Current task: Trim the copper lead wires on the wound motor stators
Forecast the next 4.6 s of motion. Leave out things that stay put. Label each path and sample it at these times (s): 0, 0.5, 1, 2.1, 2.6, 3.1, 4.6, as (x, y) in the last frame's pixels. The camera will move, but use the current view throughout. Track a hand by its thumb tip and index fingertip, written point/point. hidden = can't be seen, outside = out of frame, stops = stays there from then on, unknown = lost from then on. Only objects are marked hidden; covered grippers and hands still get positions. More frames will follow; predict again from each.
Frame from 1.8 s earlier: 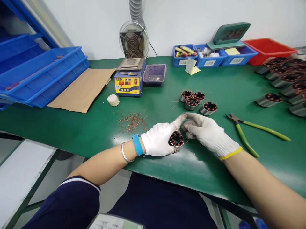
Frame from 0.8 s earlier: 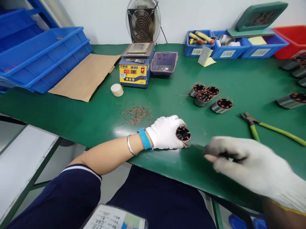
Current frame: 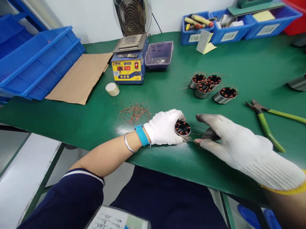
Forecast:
copper-wound motor stator: (182, 129) (183, 131) (188, 130) (194, 125) (190, 140) (190, 134) (182, 130)
left hand: (187, 137)/(183, 122) (188, 138)/(184, 123) (193, 142)/(188, 112) (201, 138)/(206, 123) (202, 150)/(196, 142) (192, 136)/(192, 116) (187, 141)/(186, 123)
right hand: (199, 135)/(196, 119) (197, 133)/(190, 130) (198, 130)/(196, 135) unknown

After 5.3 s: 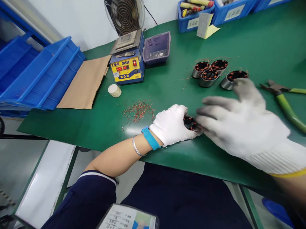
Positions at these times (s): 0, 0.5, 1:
right hand: (200, 121)/(200, 118) (195, 124)/(190, 114) (203, 119)/(213, 120)

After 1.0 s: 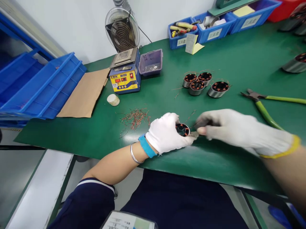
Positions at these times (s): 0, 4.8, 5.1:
copper-wound motor stator: (182, 130) (177, 123) (178, 123)
left hand: (196, 134)/(176, 127) (184, 122)/(179, 122) (184, 123)/(179, 122)

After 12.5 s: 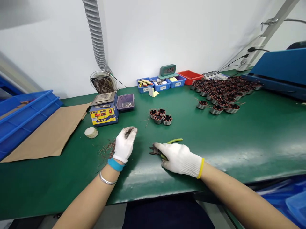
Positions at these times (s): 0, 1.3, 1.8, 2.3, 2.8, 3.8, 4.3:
copper-wound motor stator: (167, 120) (167, 120) (161, 143) (158, 151) (157, 151) (151, 152) (150, 152)
green-handled cutting pliers: (164, 149) (187, 135) (199, 134) stops
left hand: (137, 128)/(135, 128) (163, 131)/(161, 117) (161, 151)/(160, 139) (162, 155)/(152, 128) (168, 158)/(154, 129) (146, 151)/(142, 146) (147, 148)/(143, 146)
right hand: (165, 162)/(154, 145) (182, 135)/(184, 132) (176, 131)/(179, 122) (159, 154)/(150, 149) (168, 149)/(163, 141) (160, 151)/(158, 143) (152, 154)/(151, 154)

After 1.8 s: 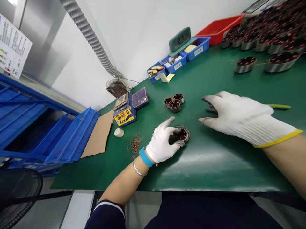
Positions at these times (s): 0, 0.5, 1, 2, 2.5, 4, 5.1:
copper-wound motor stator: (181, 135) (178, 144) (177, 144) (167, 147) (168, 146) (171, 148) (172, 144)
left hand: (183, 143)/(179, 130) (185, 148)/(168, 120) (192, 151)/(170, 121) (163, 145)/(158, 141) (164, 142)/(160, 140) (167, 148)/(153, 151) (163, 145)/(158, 149)
right hand: (199, 118)/(204, 104) (178, 148)/(170, 142) (190, 141)/(184, 132) (180, 144)/(176, 135) (171, 147)/(171, 147) (182, 142)/(186, 144) (193, 137)/(197, 139)

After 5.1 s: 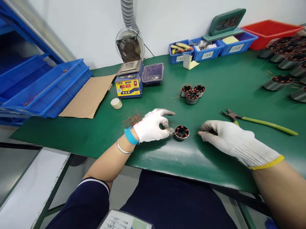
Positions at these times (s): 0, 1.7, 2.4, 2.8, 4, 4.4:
left hand: (170, 131)/(163, 133) (184, 136)/(180, 127) (180, 133)/(180, 129) (180, 133)/(178, 129) (179, 134)/(178, 129) (179, 134)/(179, 133)
right hand: (199, 133)/(202, 135) (186, 125)/(190, 134) unknown

